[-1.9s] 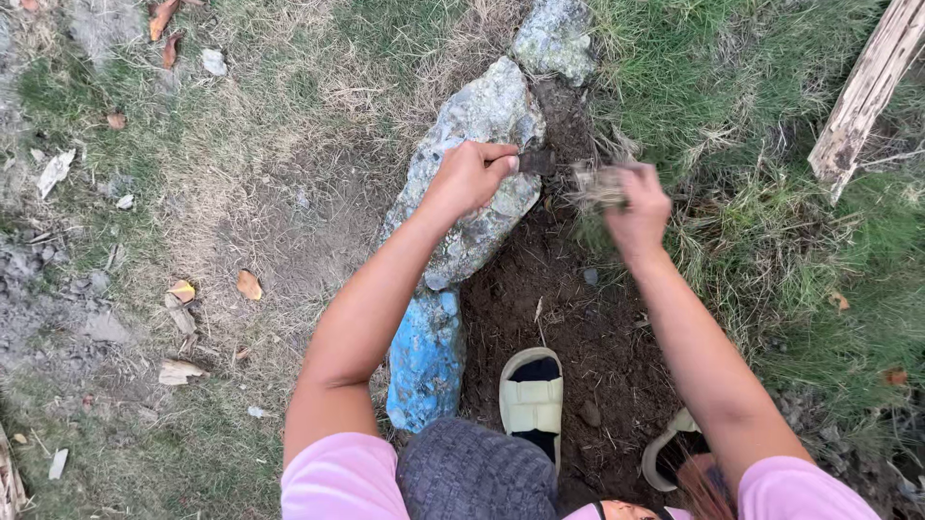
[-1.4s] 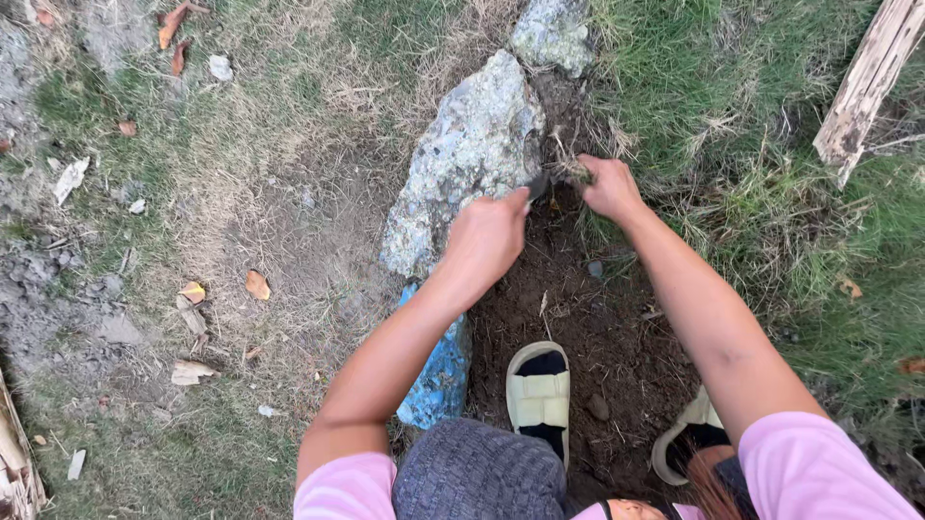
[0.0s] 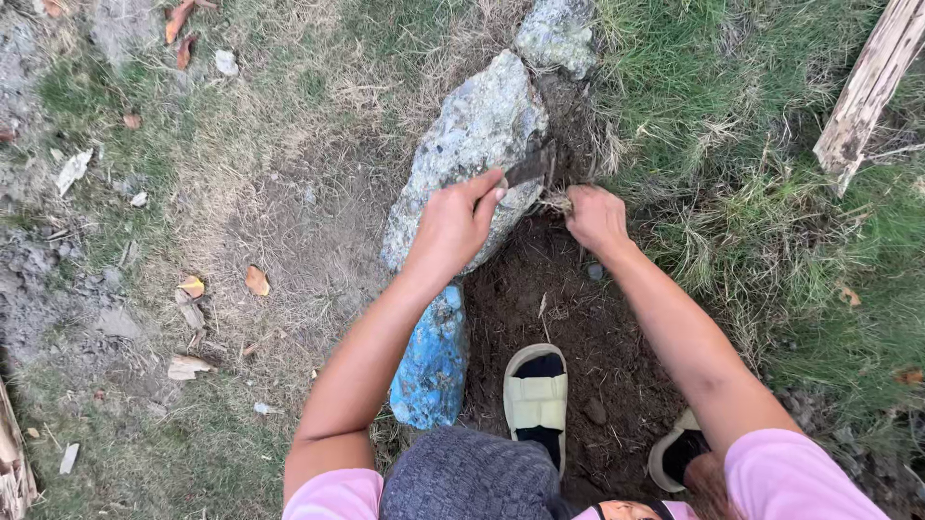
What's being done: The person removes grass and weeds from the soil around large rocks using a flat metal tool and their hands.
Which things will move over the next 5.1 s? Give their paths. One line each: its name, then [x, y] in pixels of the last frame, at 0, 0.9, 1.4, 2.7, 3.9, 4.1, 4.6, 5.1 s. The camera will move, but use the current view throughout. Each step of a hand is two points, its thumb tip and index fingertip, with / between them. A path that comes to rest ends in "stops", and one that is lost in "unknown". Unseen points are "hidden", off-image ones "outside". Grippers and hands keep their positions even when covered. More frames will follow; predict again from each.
flat metal blade tool: [520, 172] [544, 215] [555, 210] [549, 188] [562, 199] [549, 215] [572, 221] [543, 217]
bunch of grass with roots: [561, 204] [583, 195] [642, 162] [609, 198] [579, 218] [580, 219] [757, 170] [606, 181]
left hand: [502, 188]/[502, 171] [530, 223]/[528, 206] [545, 255]/[537, 230] [542, 195]/[538, 188] [547, 208]/[548, 196] [549, 215]/[546, 207] [566, 225]/[563, 220] [528, 235]/[527, 217]
right hand: [574, 209]/[572, 202] [584, 209]/[609, 177] [618, 169]/[621, 175] [600, 213]/[600, 201] [592, 224]/[607, 209] [593, 227]/[601, 222] [724, 177]/[725, 183] [611, 200]/[614, 185]

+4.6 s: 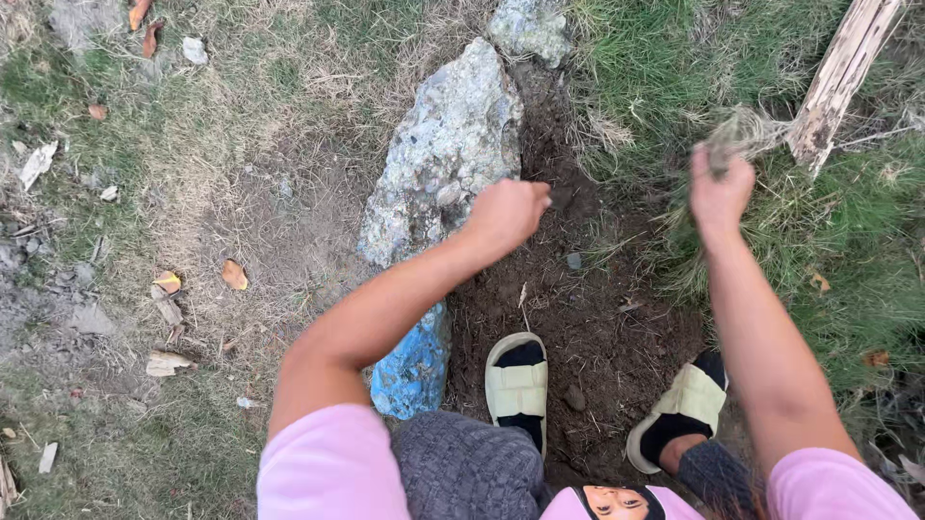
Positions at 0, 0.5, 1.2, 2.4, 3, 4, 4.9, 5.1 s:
flat metal blade tool: [551, 195] [520, 189] [530, 152] [525, 156] [530, 155] [511, 169] [550, 127] [552, 118]
bunch of grass with roots: [730, 142] [585, 160] [696, 218] [568, 177] [637, 191] [590, 133] [608, 151] [603, 194]
left hand: [545, 199]/[541, 195] [505, 207]/[504, 189] [512, 165]/[512, 150] [525, 160]/[521, 149] [524, 158]/[521, 145] [488, 190]/[488, 172] [549, 133]/[543, 129] [546, 148]/[538, 136]
right hand: [698, 149]/[700, 155] [590, 178]/[593, 164] [666, 201]/[679, 203] [582, 186]/[578, 167] [622, 197]/[621, 196] [579, 147]/[598, 142] [586, 150]/[595, 137] [586, 228]/[589, 215]

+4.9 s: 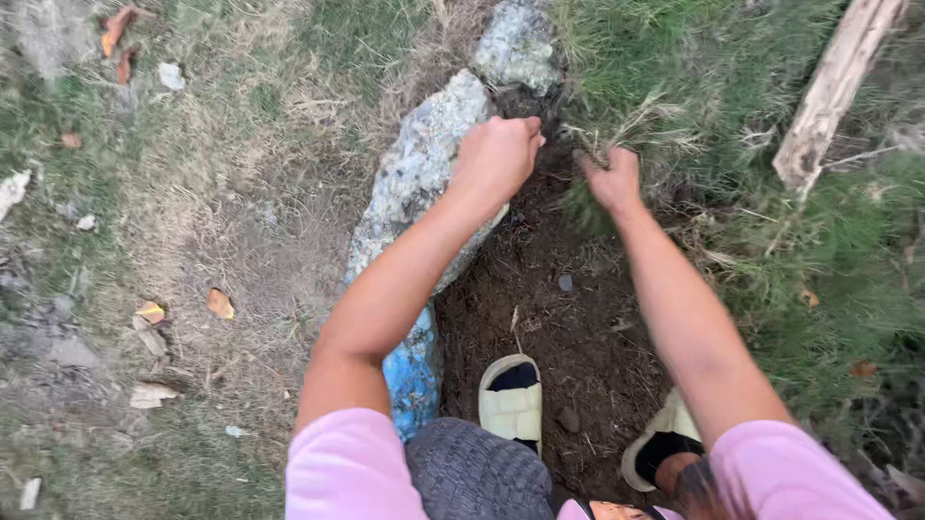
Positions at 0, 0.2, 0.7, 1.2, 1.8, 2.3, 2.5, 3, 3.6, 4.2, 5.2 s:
flat metal blade tool: [545, 130] [546, 121] [549, 133] [550, 130] [539, 132] [539, 142] [532, 143] [535, 113] [565, 123] hidden [571, 135]
bunch of grass with roots: [601, 153] [598, 196] [674, 193] [681, 241] stops
left hand: [544, 136]/[538, 132] [542, 151]/[532, 139] [523, 164]/[519, 157] [531, 166]/[529, 165] [518, 153]/[518, 158] [534, 168]/[515, 153] [520, 173]/[517, 147] [523, 161]/[520, 129] [556, 137]/[547, 124] [544, 154]/[546, 153] [574, 166]/[562, 158]
right hand: [579, 153]/[587, 140] [582, 229]/[584, 216] [650, 210]/[684, 205] [595, 165]/[603, 135] [559, 117]/[574, 116] [589, 120]/[601, 133] [598, 128]/[607, 143] [611, 126]/[612, 143] [601, 151]/[615, 148] [642, 206]/[648, 178] [588, 120]/[587, 118]

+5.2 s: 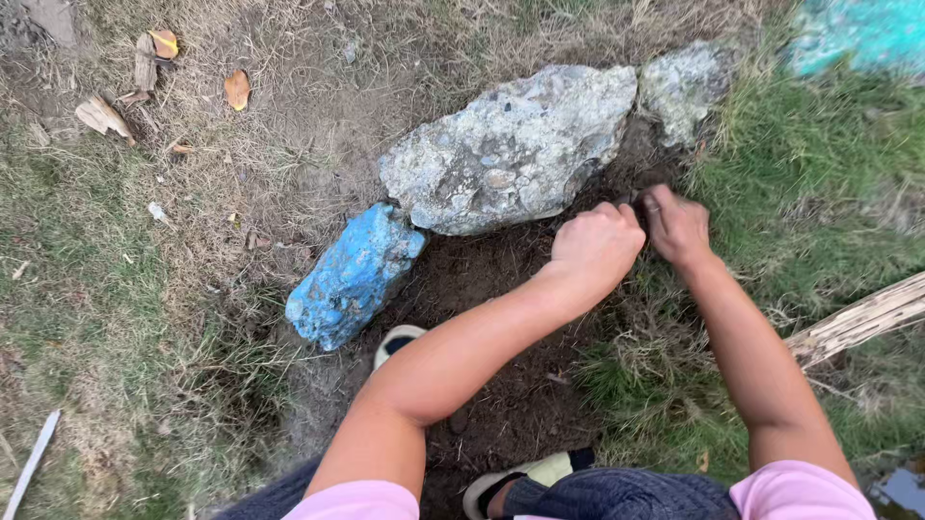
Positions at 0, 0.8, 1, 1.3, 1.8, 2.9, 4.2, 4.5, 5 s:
flat metal blade tool: [633, 207] [612, 224] [593, 235] [561, 243] [580, 252] [632, 212] [653, 221] [658, 215] [612, 218]
left hand: [614, 233]/[610, 218] [596, 271]/[603, 234] [573, 276]/[568, 247] [532, 270]/[525, 246] [552, 284]/[549, 260] [612, 230]/[605, 207] [625, 262]/[630, 231] [633, 234]/[628, 215] [573, 263]/[566, 232]
right hand: [649, 197]/[650, 194] [673, 272]/[663, 243] [645, 263]/[629, 237] [640, 243]/[637, 234] [700, 301]/[705, 294] [719, 203]/[718, 221] [684, 248]/[694, 270] [680, 243]/[694, 260] [688, 285]/[718, 278]

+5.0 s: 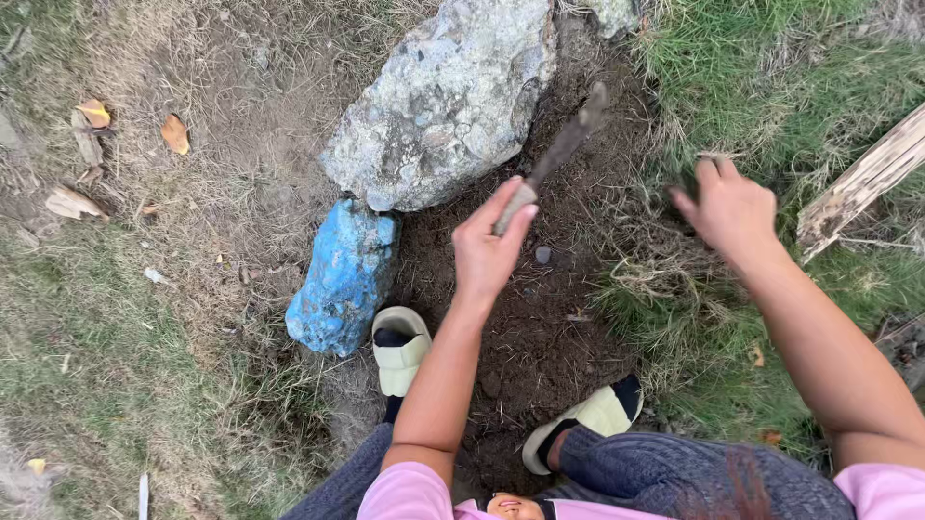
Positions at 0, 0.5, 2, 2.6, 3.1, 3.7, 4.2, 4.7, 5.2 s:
flat metal blade tool: [556, 152] [550, 173] [580, 152] [606, 143] [625, 114] [620, 125] [611, 146] [565, 174] [523, 186]
left hand: [530, 213]/[514, 183] [529, 209]/[517, 187] [575, 182]/[571, 147] [603, 155]/[596, 130] [620, 122]/[609, 98] [611, 141]/[603, 121] [598, 184]/[606, 156] [536, 223]/[548, 188] [496, 229]/[498, 201]
right hand: [673, 192]/[705, 173] [677, 188]/[672, 190] [632, 204]/[630, 162] [660, 130]/[672, 131] [668, 134]/[678, 135] [665, 137]/[684, 135] [653, 132]/[671, 138] [613, 253]/[625, 257] [596, 201]/[646, 188]

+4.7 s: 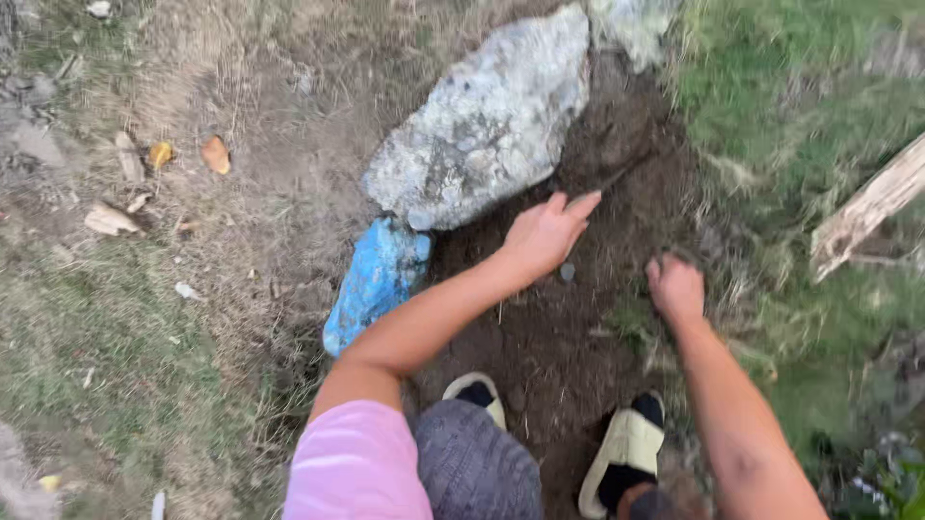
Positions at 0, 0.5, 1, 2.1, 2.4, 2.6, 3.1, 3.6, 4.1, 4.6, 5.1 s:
flat metal blade tool: [613, 179] [577, 191] [567, 200] [541, 206] [538, 211] [533, 213] [525, 214] [507, 224] [470, 245] [488, 226] [486, 232]
left hand: [583, 226]/[596, 193] [550, 233]/[551, 206] [545, 225]/[545, 199] [534, 239]/[529, 211] [530, 241]/[526, 211] [523, 244]/[519, 212] [509, 242]/[507, 214] [488, 247]/[487, 222] [462, 269]/[458, 245] [485, 252]/[478, 237] [479, 253]/[476, 230]
right hand: [649, 255]/[660, 259] [637, 204]/[686, 191] [651, 228]/[659, 240] [680, 234]/[688, 227] [613, 232]/[646, 205] [581, 227]/[602, 220] [590, 233]/[587, 240] [603, 218]/[597, 219] [571, 208]/[562, 226] [563, 204]/[564, 182] [625, 223]/[615, 236]

